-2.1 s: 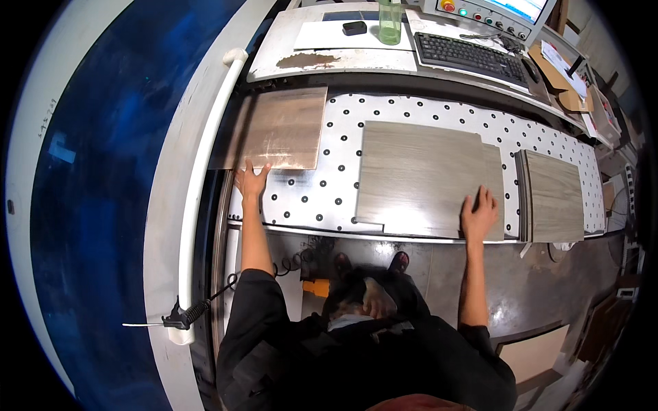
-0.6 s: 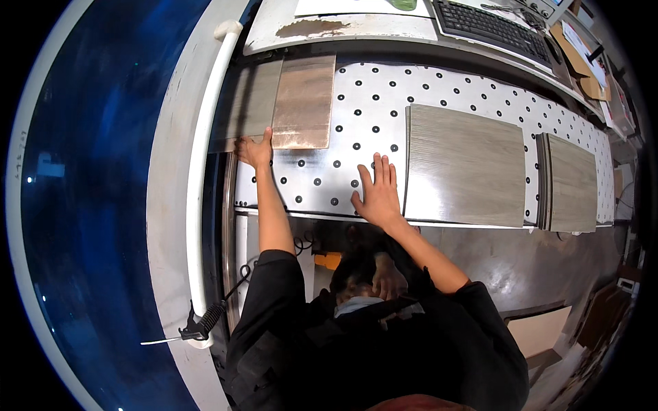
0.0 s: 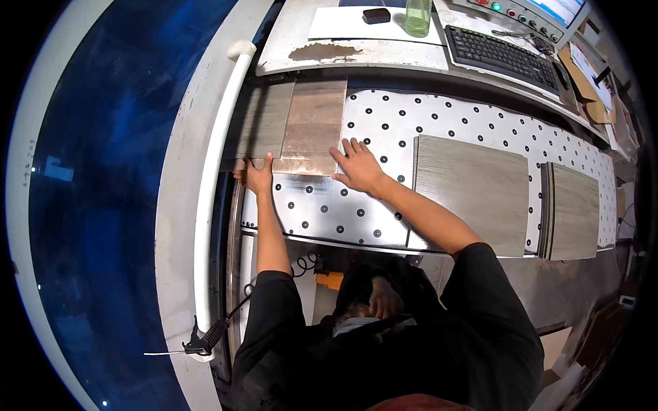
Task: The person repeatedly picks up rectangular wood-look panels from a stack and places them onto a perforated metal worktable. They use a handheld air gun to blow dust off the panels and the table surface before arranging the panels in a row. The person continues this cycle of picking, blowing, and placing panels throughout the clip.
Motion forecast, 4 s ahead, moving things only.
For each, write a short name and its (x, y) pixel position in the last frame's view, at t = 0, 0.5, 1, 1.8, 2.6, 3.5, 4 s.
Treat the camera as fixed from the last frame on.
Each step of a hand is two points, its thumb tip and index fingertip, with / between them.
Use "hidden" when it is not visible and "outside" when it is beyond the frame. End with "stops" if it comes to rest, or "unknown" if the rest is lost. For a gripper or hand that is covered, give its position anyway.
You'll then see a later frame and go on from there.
worn brown board: (300, 127) (294, 131) (297, 132) (303, 128) (299, 125) (282, 125) (282, 125)
left hand: (271, 153)/(241, 157) (263, 159)/(238, 162) (264, 159)/(239, 162) (273, 155)/(245, 158) (297, 199)/(279, 189) (288, 196)/(274, 188) (291, 195)/(275, 186)
right hand: (336, 175)/(334, 147) (330, 179)/(333, 157) (331, 180)/(334, 157) (336, 176)/(338, 154) (334, 163)/(338, 149) (457, 143)/(460, 138) (456, 140)/(460, 138)

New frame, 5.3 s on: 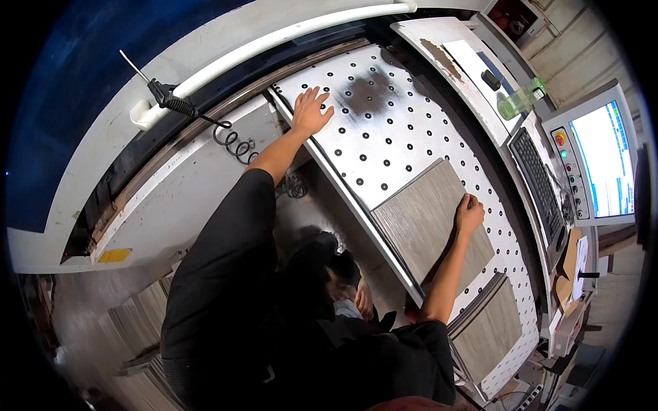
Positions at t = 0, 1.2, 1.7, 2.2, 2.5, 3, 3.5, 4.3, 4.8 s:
black air blow gun: (162, 95) (162, 95) (162, 95) (162, 95) (162, 95) (251, 77) (435, 189) (414, 189) (313, 171)
left hand: (331, 109)/(326, 94) (331, 109)/(326, 94) (331, 109)/(326, 94) (325, 115)/(321, 98) (258, 128)/(237, 109) (266, 85)/(258, 68) (395, 129)/(398, 105) (372, 173)/(375, 146) (315, 171)/(315, 185)
right hand: (467, 195)/(469, 196) (467, 195)/(469, 194) (467, 196)/(469, 195) (464, 193)/(465, 192) (463, 197)/(464, 197) (408, 194)/(428, 171) (403, 198)/(407, 195) (390, 204)/(398, 202) (415, 182)/(418, 175)

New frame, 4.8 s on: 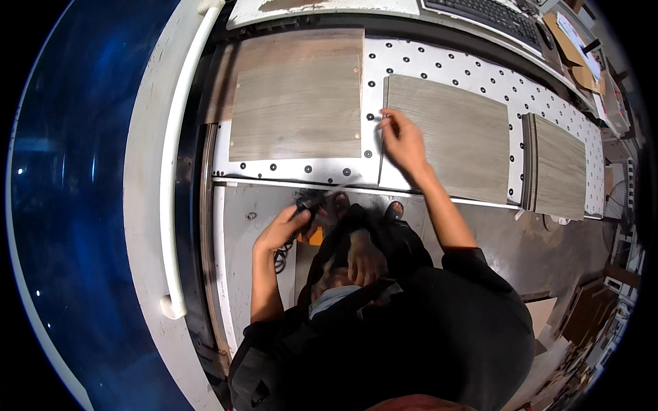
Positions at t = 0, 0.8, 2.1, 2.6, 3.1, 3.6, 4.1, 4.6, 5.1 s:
black air blow gun: (305, 209) (192, 148) (158, 264) stops
grey wood-look panel: (297, 110) (297, 110) (297, 119) (462, 140) (548, 179) (555, 166) (560, 166) stops
grey wood-look panel: (448, 138) (448, 138) (448, 138) (448, 138) (448, 138) (448, 138) (447, 139) (405, 120) (267, 79)
worn brown board: (290, 47) (290, 47) (290, 47) (290, 47) (290, 47) (305, 74) (270, 72) (255, 77) (265, 71)
left hand: (306, 208)/(318, 212) (203, 151)/(205, 161) (231, 135)/(221, 150) (380, 121)/(367, 125) (482, 187)/(479, 153) (303, 115)/(271, 103) (274, 116)/(243, 109) (261, 117)/(233, 109) (238, 121)/(217, 126)
right hand: (384, 125)/(381, 116) (396, 121)/(392, 119) (347, 141)/(360, 128) (493, 215)/(489, 202) (539, 208)/(545, 230) (550, 194)/(559, 217) (484, 161)/(501, 153) (451, 146)/(467, 137) (338, 141)/(340, 122)

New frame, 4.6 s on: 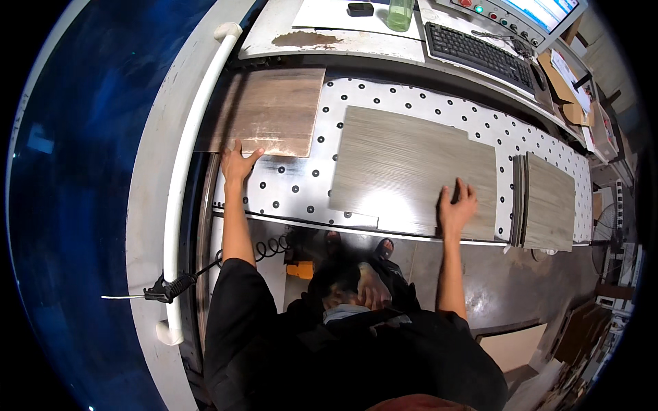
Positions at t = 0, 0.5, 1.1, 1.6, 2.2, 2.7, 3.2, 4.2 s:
grey wood-look panel: (403, 164) (272, 113) (247, 104) (235, 104) (228, 105) (232, 105) stops
worn brown board: (265, 113) (276, 110) (293, 105) (293, 105) (286, 102) (276, 110) stops
left hand: (263, 152)/(236, 140) (241, 153)/(219, 156) (260, 136)/(224, 139) (239, 139)/(208, 142) (234, 143)/(208, 146) unknown
right hand: (445, 189)/(460, 179) (339, 182)/(342, 164) (333, 197)/(334, 174) (321, 189)/(325, 161) (303, 163)/(307, 140) (253, 170)/(256, 143) (253, 168)/(255, 142) (293, 204)/(290, 183)

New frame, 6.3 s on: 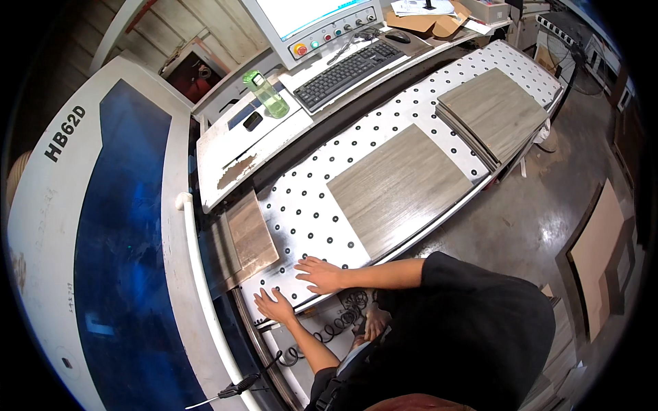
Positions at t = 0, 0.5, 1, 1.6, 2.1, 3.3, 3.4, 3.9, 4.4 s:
black air blow gun: (231, 390) (231, 390) (231, 390) (231, 390) (231, 390) (235, 377) (257, 333) (328, 271) (360, 212)
right hand: (310, 288)/(297, 276) (310, 288)/(298, 276) (310, 289)/(298, 276) (310, 288)/(298, 276) (310, 288)/(299, 276) (322, 281)/(314, 276) (328, 262)/(322, 261) (391, 218)/(386, 206) (364, 240)/(354, 227)

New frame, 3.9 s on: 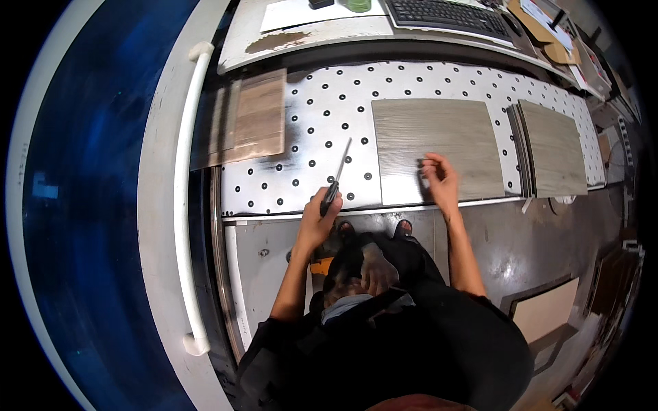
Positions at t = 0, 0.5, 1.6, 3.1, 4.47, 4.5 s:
black air blow gun: (331, 193) (396, 150) (326, 177) (312, 210) (174, 301) (174, 301)
grey wood-look panel: (214, 121) (214, 121) (214, 121) (214, 121) (291, 146) (292, 144)
left hand: (343, 200)/(338, 199) (327, 143)/(308, 122) (339, 189)/(327, 172) (322, 216)/(314, 225) (232, 174)/(215, 172) (232, 174)/(217, 175)
right hand: (421, 173)/(421, 159) (388, 181)/(383, 161) (340, 205)/(336, 167) (397, 132)/(392, 130) (322, 192)/(336, 161) (326, 187)/(341, 159)

